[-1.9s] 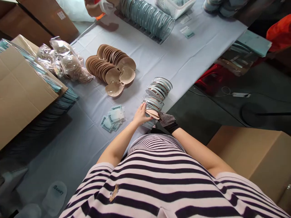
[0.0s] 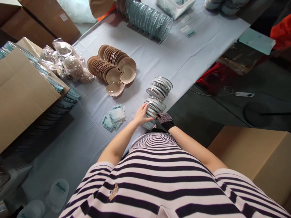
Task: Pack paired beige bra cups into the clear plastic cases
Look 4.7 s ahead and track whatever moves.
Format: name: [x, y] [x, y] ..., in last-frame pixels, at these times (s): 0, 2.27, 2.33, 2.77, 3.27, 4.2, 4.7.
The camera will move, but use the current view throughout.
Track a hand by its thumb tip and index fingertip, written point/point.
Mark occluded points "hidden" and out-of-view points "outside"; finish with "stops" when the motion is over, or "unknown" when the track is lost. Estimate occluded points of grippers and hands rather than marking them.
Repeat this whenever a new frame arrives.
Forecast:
beige bra cup pair: [121, 82] [135, 114] [139, 120] [144, 131] [142, 131] [149, 133] [141, 138]
long stack of clear plastic cases: [154, 110] [145, 110] stops
left hand: [153, 119]/[149, 104] [132, 106]/[133, 110] [134, 110]/[135, 115] [141, 124]/[141, 127] [142, 127]/[145, 127] [146, 129]/[150, 126] unknown

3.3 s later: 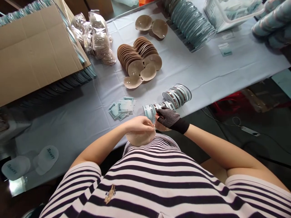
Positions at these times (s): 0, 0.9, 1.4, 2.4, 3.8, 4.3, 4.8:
beige bra cup pair: [151, 132] [159, 137] [150, 139] [121, 119] [140, 116] [143, 108] [155, 103]
small teal and white Beauty sachet: hidden hidden hidden [124, 106] [136, 111] [137, 106] [151, 103]
right hand: [156, 115]/[156, 115] [165, 130]/[165, 131] [139, 132]/[132, 126] [127, 109]/[126, 103] [146, 111]/[142, 100] [148, 114]/[153, 100] [161, 107]/[158, 105]

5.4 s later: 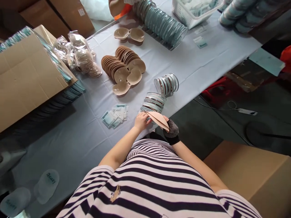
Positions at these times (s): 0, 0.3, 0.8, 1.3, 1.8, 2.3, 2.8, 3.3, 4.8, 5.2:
beige bra cup pair: [159, 121] [158, 126] [152, 122] [151, 119] hidden hidden hidden hidden hidden hidden
long stack of clear plastic cases: [152, 106] [155, 106] [156, 109] [155, 108] [155, 107] [155, 107] [154, 107] [161, 106] [167, 104] [168, 103]
short stack of clear plastic cases: [166, 85] [166, 85] [166, 85] [166, 85] [166, 85] [166, 85] [167, 82] [161, 82] stops
left hand: [151, 119]/[150, 117] [149, 119]/[148, 117] [151, 122]/[146, 107] [149, 121]/[150, 109] [151, 121]/[149, 118] [151, 120]/[148, 115] [151, 119]/[154, 112] [164, 114]/[165, 108] [157, 77]/[157, 79] [155, 79]/[155, 80]
right hand: [162, 125]/[162, 117] [160, 130]/[162, 122] [153, 126]/[154, 117] [154, 122]/[155, 120] [152, 119]/[153, 120] [152, 121]/[152, 121] [164, 88]/[173, 80] [161, 86]/[154, 76] [153, 80]/[153, 82] [168, 92]/[167, 92]

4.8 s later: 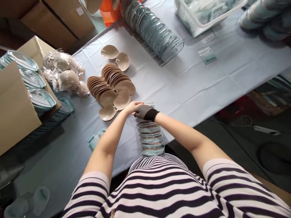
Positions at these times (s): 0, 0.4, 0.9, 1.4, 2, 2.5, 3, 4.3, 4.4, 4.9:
right hand: [138, 109]/[139, 109] [158, 119]/[157, 119] [158, 117]/[158, 119] [156, 117]/[157, 120] [158, 120]/[155, 119] [154, 117]/[153, 121] [155, 114]/[154, 117] [137, 133]/[140, 132] [144, 129]/[145, 127] [140, 132]/[139, 131]

